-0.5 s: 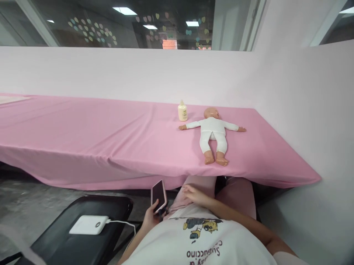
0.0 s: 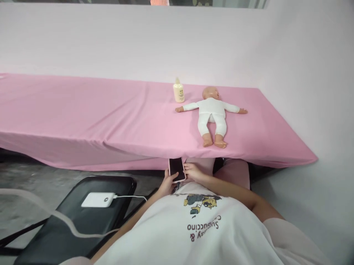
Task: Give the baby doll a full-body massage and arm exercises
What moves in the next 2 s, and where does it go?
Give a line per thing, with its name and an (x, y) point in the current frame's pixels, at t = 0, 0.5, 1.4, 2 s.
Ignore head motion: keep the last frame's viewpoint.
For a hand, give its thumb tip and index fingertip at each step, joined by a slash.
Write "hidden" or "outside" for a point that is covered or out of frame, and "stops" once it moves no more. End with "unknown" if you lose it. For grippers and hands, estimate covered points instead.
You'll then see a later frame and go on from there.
left hand: (180, 172)/(173, 167) (173, 157)/(175, 159) (174, 156)/(176, 159) (177, 156)/(177, 157)
right hand: (182, 173)/(179, 168) (183, 170)/(183, 160) stops

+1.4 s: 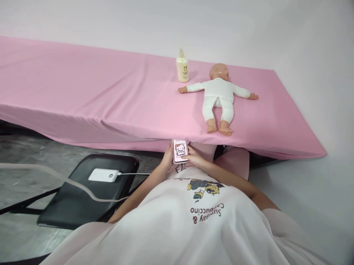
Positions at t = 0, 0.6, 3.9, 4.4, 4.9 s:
left hand: (175, 141)/(176, 143) (177, 141)/(178, 142) (179, 148)/(180, 144) stops

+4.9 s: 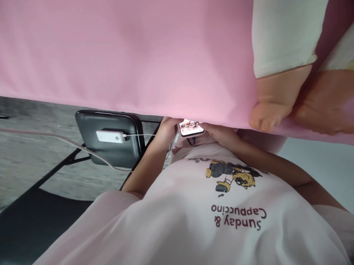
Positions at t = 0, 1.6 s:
left hand: (181, 120)/(182, 106) (177, 121)/(177, 113)

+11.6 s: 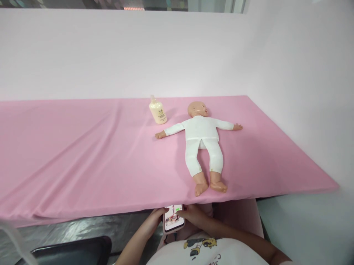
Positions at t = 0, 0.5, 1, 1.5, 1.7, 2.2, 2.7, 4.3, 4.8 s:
smartphone in a pink case: (174, 217) (174, 217) (169, 224) (179, 233) (180, 233) (180, 233) (180, 232) (174, 232) (181, 216)
left hand: (169, 210)/(171, 204) (169, 211)/(171, 206) (172, 209)/(173, 211) (179, 225)/(183, 213) (180, 225)/(185, 212) (180, 225)/(186, 215) (180, 224)/(185, 216) (174, 212)/(176, 214) (174, 208)/(175, 204)

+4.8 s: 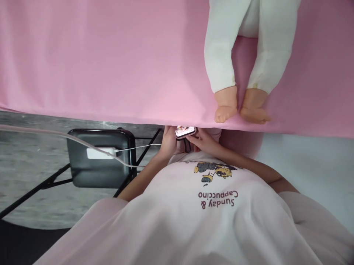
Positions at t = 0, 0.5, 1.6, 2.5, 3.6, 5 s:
smartphone in a pink case: (186, 132) (191, 137) (191, 138) (192, 139) stops
left hand: (178, 124)/(179, 120) (186, 137)/(184, 122) (179, 129)/(182, 125) unknown
right hand: (184, 138)/(185, 131) (190, 131)/(188, 124) (188, 129)/(186, 124) (194, 126)/(188, 126) (194, 132)/(190, 133) (197, 132)/(196, 140)

